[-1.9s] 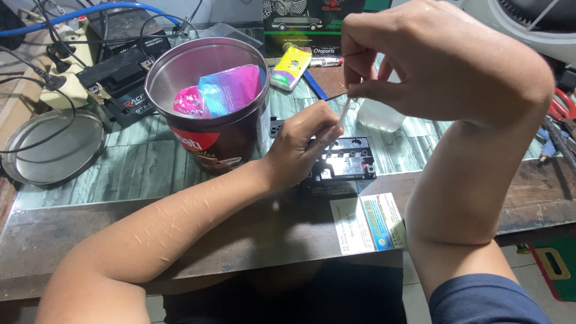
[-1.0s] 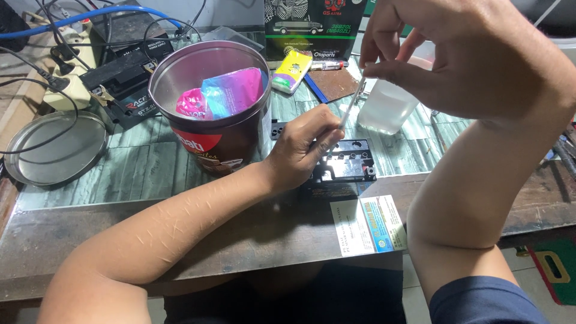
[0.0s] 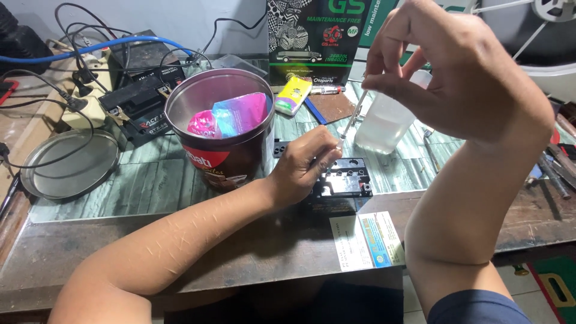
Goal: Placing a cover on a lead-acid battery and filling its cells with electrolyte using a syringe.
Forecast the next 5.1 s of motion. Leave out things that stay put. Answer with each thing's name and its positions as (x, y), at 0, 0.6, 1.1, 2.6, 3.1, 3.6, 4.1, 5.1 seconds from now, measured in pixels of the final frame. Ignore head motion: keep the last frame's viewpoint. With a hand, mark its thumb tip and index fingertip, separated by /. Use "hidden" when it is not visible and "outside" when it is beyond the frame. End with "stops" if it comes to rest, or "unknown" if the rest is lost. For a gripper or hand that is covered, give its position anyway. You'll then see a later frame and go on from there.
thin plastic syringe with green needle hub: (343, 137) (338, 133) (341, 126) (293, 58) (291, 84) (300, 100) (308, 101) (312, 89)
left hand: (337, 152)/(335, 159) (326, 159)/(328, 162) (306, 162)/(304, 149) (312, 161)/(311, 152) stops
right hand: (368, 78)/(394, 67) (343, 106)/(358, 79) (340, 135)/(346, 128) (377, 64)/(282, 48) (336, 65)/(293, 79) (357, 42)/(306, 97) (329, 48)/(301, 103) (322, 14)/(322, 91)

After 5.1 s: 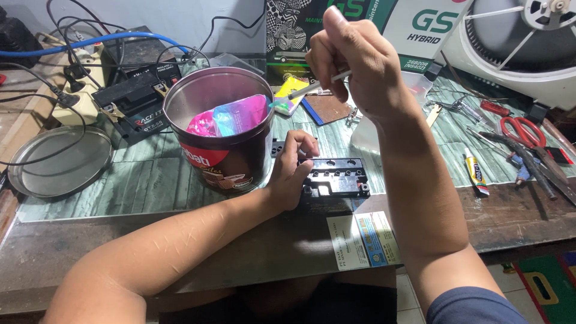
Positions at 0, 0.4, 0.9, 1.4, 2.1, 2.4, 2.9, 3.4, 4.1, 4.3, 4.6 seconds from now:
thin plastic syringe with green needle hub: (315, 86) (314, 77) (306, 79) (347, 50) (335, 130) (332, 130) (335, 129) (332, 129) (321, 141) stops
left hand: (311, 159)/(311, 151) (311, 159)/(311, 152) (311, 159)/(311, 151) (306, 160)/(310, 151) (301, 156)/(313, 149) (301, 157)/(314, 150) (303, 157)/(315, 151) (303, 157)/(314, 151) (322, 145)/(330, 150) (318, 144)/(326, 147) (320, 143)/(321, 152)
right hand: (328, 11)/(324, 88) (334, 12)/(323, 80) (319, 26)/(323, 84) (369, 5)/(369, 53) (318, 124)/(351, 120) (316, 119)/(356, 113) (317, 118)/(353, 114) (311, 118)/(351, 113) (319, 137)/(318, 117) (324, 136)/(333, 123) (328, 129)/(341, 124)

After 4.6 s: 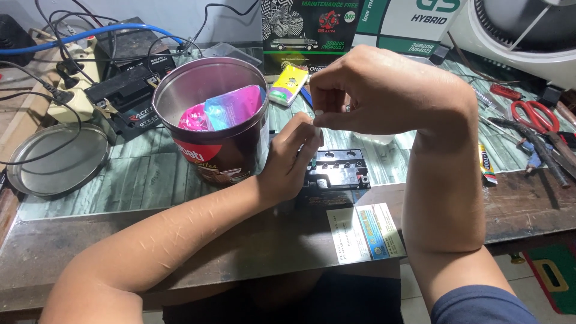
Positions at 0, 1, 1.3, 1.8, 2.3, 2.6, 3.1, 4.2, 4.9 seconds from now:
left hand: (315, 135)/(316, 145) (315, 136)/(316, 147) (313, 137)/(315, 147) (315, 137)/(316, 148) (315, 137)/(316, 148) (315, 136)/(316, 149) (315, 137)/(314, 150) (315, 137)/(314, 152) (308, 154)/(315, 148)
right hand: (324, 121)/(337, 115) (324, 117)/(339, 110) (325, 115)/(338, 111) (323, 112)/(340, 107) (322, 106)/(337, 99) (320, 103)/(336, 92) (321, 87)/(336, 81) (324, 72)/(342, 67) (310, 84)/(336, 73)

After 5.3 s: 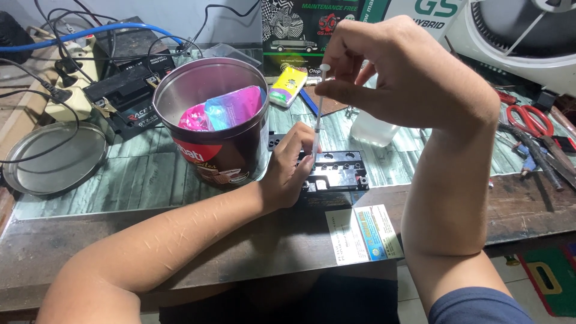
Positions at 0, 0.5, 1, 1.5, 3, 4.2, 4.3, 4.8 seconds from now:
thin plastic syringe with green needle hub: (318, 129) (318, 126) (318, 126) (318, 126) (321, 129) (438, 11) outside (400, 39)
left hand: (310, 154)/(316, 154) (312, 152)/(318, 157) (305, 161)/(316, 152) (309, 157)/(318, 160) (311, 155)/(317, 158) (303, 162)/(305, 150) (308, 168)/(313, 161) (338, 140)/(342, 129)
right hand: (316, 97)/(341, 77) (320, 132)/(340, 110) (324, 137)/(347, 111) (324, 141)/(347, 117) (318, 138)/(333, 132) outside outside (395, 30)/(424, 44)

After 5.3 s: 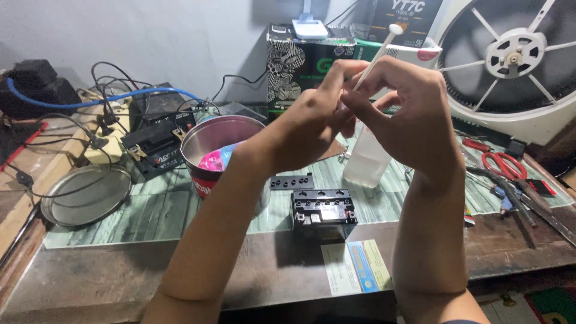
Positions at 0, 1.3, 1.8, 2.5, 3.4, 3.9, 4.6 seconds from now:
thin plastic syringe with green needle hub: (356, 87) (181, 36) (196, 68) (208, 82) (211, 118) (318, 140) (338, 164)
left hand: (347, 122)/(370, 72) outside/(195, 47) (178, 45)/(188, 49) (157, 28)/(204, 75) (273, 102)/(282, 116) (328, 118)/(337, 134) (341, 142)/(340, 140)
right hand: (339, 92)/(358, 103) (340, 172)/(329, 174) (339, 176)/(328, 182) (343, 176)/(329, 184) (349, 168)/(330, 178) (368, 156)/(347, 158) (334, 180)/(338, 181)

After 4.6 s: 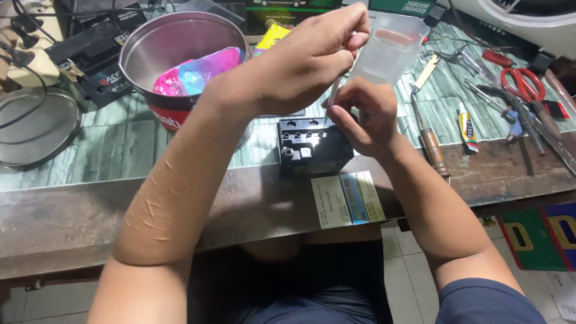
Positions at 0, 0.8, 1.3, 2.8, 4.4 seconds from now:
thin plastic syringe with green needle hub: (337, 86) (324, 89) (319, 98) (325, 91) (326, 2)
left hand: (344, 52)/(343, 49) (325, 56)/(342, 52) (318, 70)/(333, 73) (340, 41)/(339, 30) (303, 123)/(305, 131)
right hand: (330, 107)/(335, 108) (318, 106)/(326, 111) (313, 114)/(317, 114) (323, 100)/(315, 111) outside

